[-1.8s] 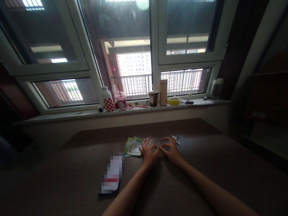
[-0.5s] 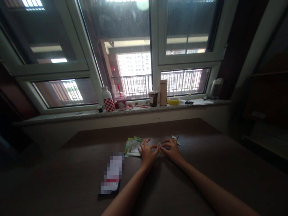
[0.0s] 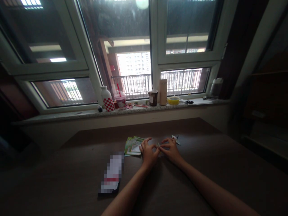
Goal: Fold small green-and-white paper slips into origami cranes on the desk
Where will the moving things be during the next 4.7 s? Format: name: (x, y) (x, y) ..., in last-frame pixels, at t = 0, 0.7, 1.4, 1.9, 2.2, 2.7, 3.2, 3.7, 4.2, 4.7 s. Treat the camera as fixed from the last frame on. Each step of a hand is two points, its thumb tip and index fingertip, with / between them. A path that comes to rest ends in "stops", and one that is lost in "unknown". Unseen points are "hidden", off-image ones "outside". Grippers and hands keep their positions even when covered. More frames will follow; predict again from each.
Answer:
left hand: (158, 148)/(158, 149) (157, 147)/(157, 147) (157, 147)/(157, 147) (158, 147)/(159, 147) (158, 147)/(159, 147) (158, 147)/(159, 145) (158, 147)/(158, 142) (158, 147)/(159, 144) (158, 147)/(159, 146) (159, 147)/(160, 147)

